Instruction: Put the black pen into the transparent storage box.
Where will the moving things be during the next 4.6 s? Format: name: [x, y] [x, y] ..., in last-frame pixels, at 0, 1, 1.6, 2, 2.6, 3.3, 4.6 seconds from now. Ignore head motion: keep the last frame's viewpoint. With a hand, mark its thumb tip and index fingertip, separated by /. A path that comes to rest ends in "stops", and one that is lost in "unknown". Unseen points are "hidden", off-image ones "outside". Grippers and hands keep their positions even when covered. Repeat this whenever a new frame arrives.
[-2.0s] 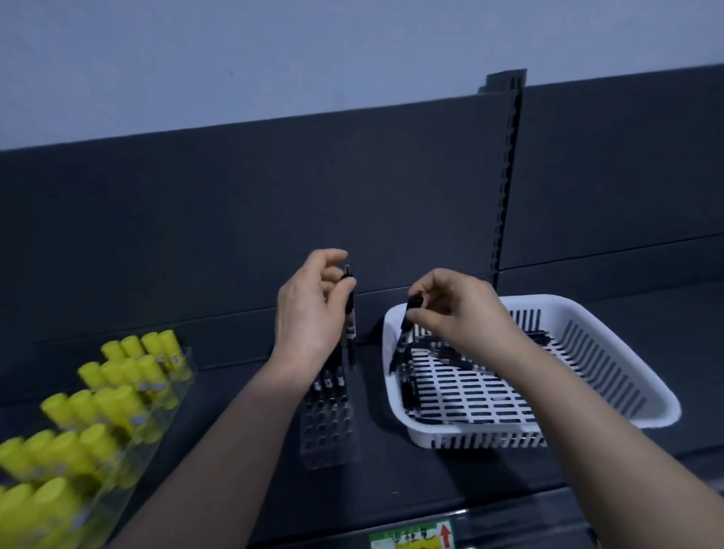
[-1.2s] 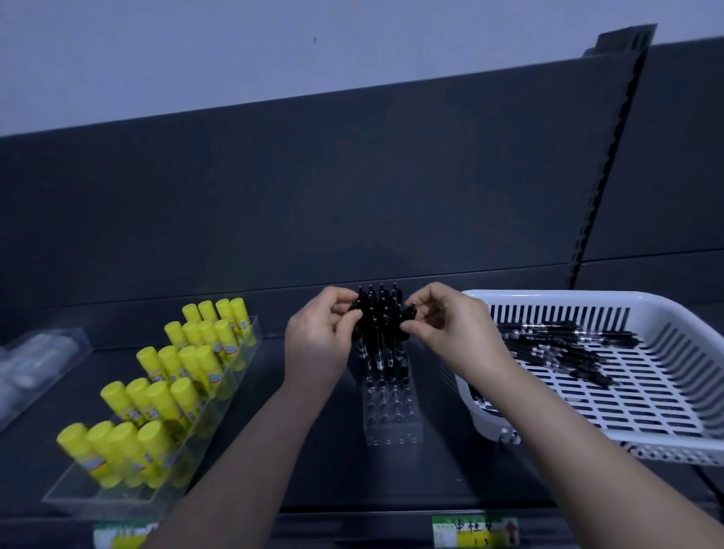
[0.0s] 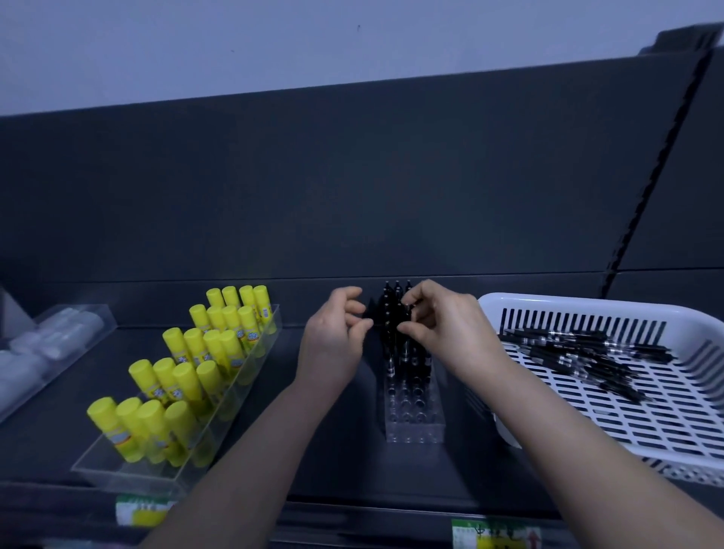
black pen: hidden hidden [555, 403] [532, 404] [543, 377] [418, 329] hidden
black pen: hidden hidden hidden [575, 398] [618, 382] [460, 352] hidden
left hand: [366, 320]/[360, 291] [560, 369]/[567, 364] [587, 397]/[580, 382] [556, 389]/[562, 388] [569, 342]/[571, 340] [421, 300]/[422, 286] [414, 303]/[422, 291]
right hand: [398, 326]/[404, 305] [633, 367]/[616, 360] [665, 376]/[649, 369] [628, 387]/[595, 373] [641, 352]/[634, 341] [452, 323]/[449, 313] [455, 336]/[453, 323]

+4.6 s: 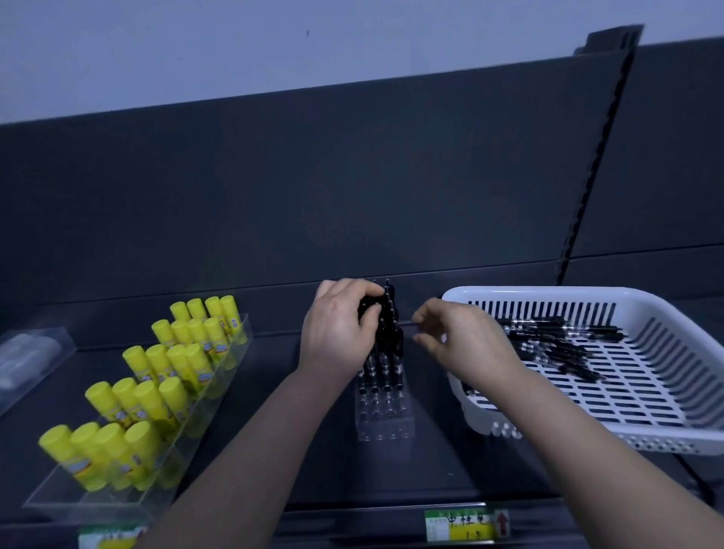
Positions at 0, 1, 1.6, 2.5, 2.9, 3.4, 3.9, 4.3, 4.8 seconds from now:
black pen: hidden [584, 375] [521, 292] [356, 351] [356, 371] hidden hidden hidden hidden
black pen: hidden hidden [533, 352] [412, 361] [396, 354] [370, 362] hidden hidden hidden
left hand: [374, 303]/[381, 291] [584, 373]/[584, 368] [532, 268]/[532, 257] [354, 322]/[352, 305] [356, 351]/[354, 335] [314, 330]/[315, 307] [363, 302]/[374, 286] [483, 319]/[497, 318] [489, 338]/[509, 341]
right hand: [417, 333]/[415, 319] [664, 350]/[638, 341] [585, 352]/[578, 354] [414, 334]/[418, 321] [398, 327]/[404, 313] [361, 350]/[362, 331] [429, 329]/[424, 318] [573, 341]/[556, 337] [613, 340]/[590, 335]

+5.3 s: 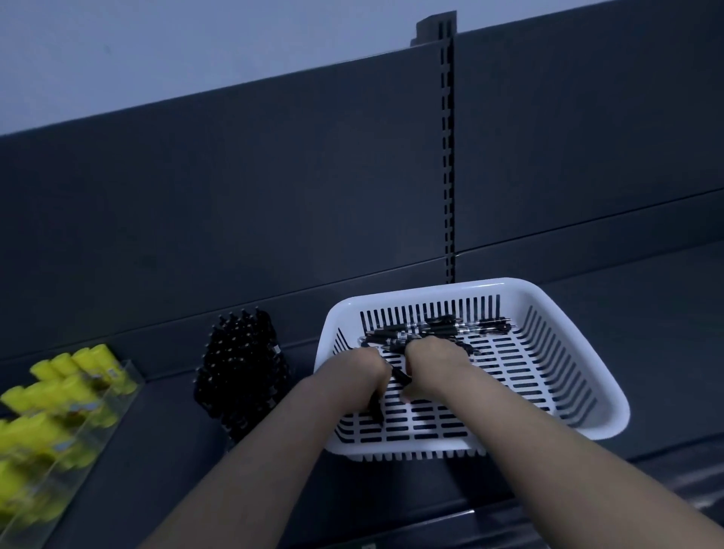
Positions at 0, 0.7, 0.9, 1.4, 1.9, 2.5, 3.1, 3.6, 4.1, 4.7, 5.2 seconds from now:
black pen: [376, 405] [252, 323] [218, 359] [214, 394] [232, 410] hidden hidden hidden hidden hidden hidden
black pen: [400, 377] [299, 321] [255, 361] [258, 388] [250, 393] [252, 405] hidden hidden hidden hidden hidden
black pen: hidden hidden hidden hidden hidden hidden hidden hidden [405, 292] [254, 337] [185, 418]
black pen: hidden hidden hidden hidden hidden hidden hidden hidden [427, 349] [320, 334] [242, 410]
left hand: [368, 396]/[379, 390] [240, 286]/[247, 279] [205, 323]/[205, 307] [223, 357]/[221, 336] [241, 378]/[240, 363] [172, 364]/[178, 353] [228, 350]/[236, 337] [419, 341]/[433, 337] [409, 285]/[410, 275] [243, 288]/[241, 261] [185, 380]/[178, 367]
right hand: [404, 392]/[412, 369] [303, 291]/[297, 275] [253, 330]/[251, 314] [254, 363]/[255, 349] [247, 365]/[244, 350] [243, 392]/[248, 362] [311, 384]/[307, 369] [510, 341]/[487, 329] [459, 354]/[458, 349] [330, 311]/[339, 301] [237, 380]/[239, 353]

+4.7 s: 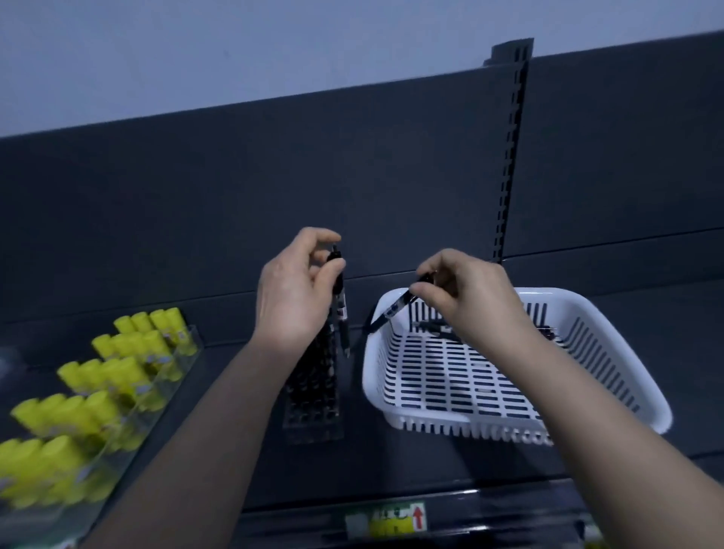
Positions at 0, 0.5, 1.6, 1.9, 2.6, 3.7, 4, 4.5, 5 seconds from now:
black pen: [340, 301] [272, 366] [276, 382] hidden hidden hidden hidden hidden hidden
black pen: [398, 304] [326, 362] [290, 371] [292, 386] hidden hidden hidden hidden hidden
black pen: hidden hidden hidden hidden hidden [435, 286] [344, 295] [298, 363] [299, 375]
black pen: hidden hidden hidden hidden hidden [470, 330] [401, 306] [336, 367] [334, 373]
left hand: [337, 258]/[337, 236] [273, 334]/[271, 322] [270, 372]/[271, 341] [240, 363]/[240, 338] [403, 305]/[408, 290] [442, 255]/[445, 245] [343, 258]/[345, 237] [302, 326]/[302, 311] [310, 342]/[309, 328]
right hand: [410, 285]/[417, 278] [325, 335]/[326, 314] [281, 351]/[286, 333] [278, 370]/[291, 337] [447, 345]/[448, 338] [503, 327]/[498, 325] [407, 279]/[405, 261] [337, 343]/[336, 332] [336, 348]/[333, 337]

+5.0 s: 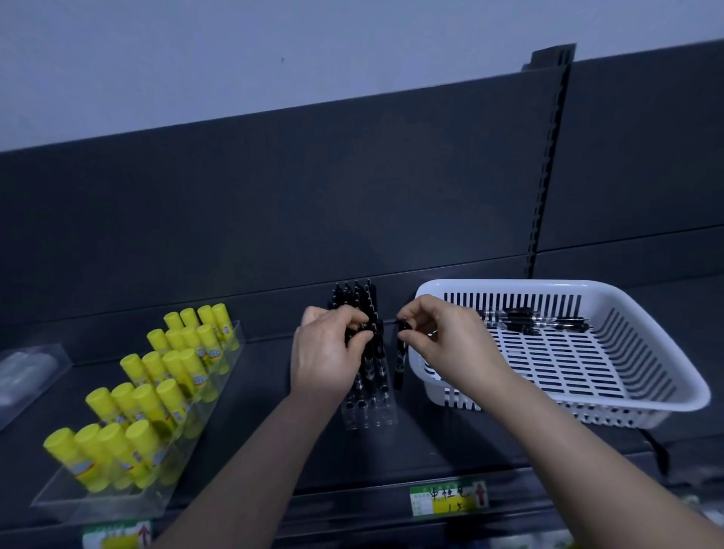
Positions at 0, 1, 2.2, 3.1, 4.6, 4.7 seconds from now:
black pen: [400, 355] [378, 363] hidden hidden hidden hidden
black pen: hidden hidden [530, 321] [487, 273] [330, 359] [332, 361]
black pen: hidden hidden [580, 315] [556, 298] [363, 364] [364, 363]
left hand: [371, 329]/[368, 316] [367, 341]/[352, 314] [514, 326]/[518, 328] [487, 239]/[486, 221] [316, 326]/[318, 318] [321, 331]/[323, 323]
right hand: [400, 332]/[399, 322] [372, 351]/[378, 326] [622, 311]/[597, 309] [542, 271]/[542, 263] [364, 346]/[365, 334] [365, 346]/[366, 334]

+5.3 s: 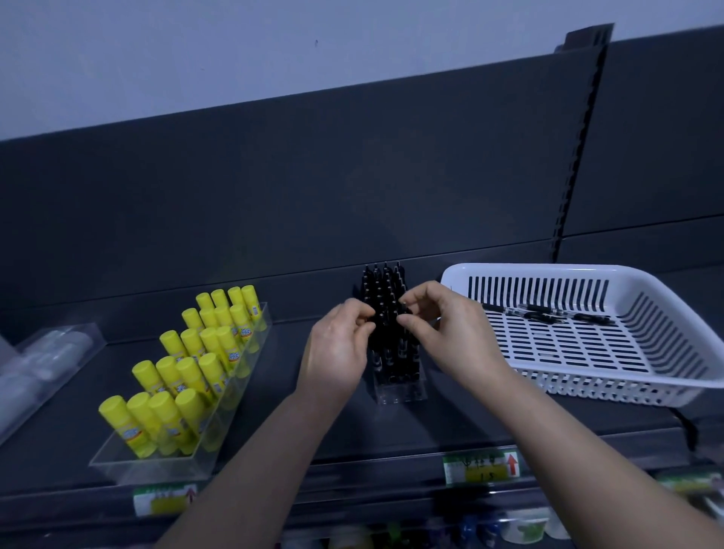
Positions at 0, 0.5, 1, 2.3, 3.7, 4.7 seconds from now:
black pen: [402, 340] [396, 340] [392, 356] hidden hidden hidden
black pen: hidden hidden hidden [553, 290] [402, 341] hidden
black pen: hidden hidden hidden [571, 318] [445, 337] [417, 348]
left hand: [367, 323]/[371, 316] [377, 333]/[378, 314] [338, 312]/[342, 297] [559, 288]/[555, 289] [400, 310]/[398, 294] [383, 310]/[380, 293]
right hand: [398, 316]/[402, 304] [393, 314]/[396, 302] [382, 343]/[392, 319] [615, 316]/[602, 315] [446, 312]/[442, 293] [414, 336]/[408, 311]

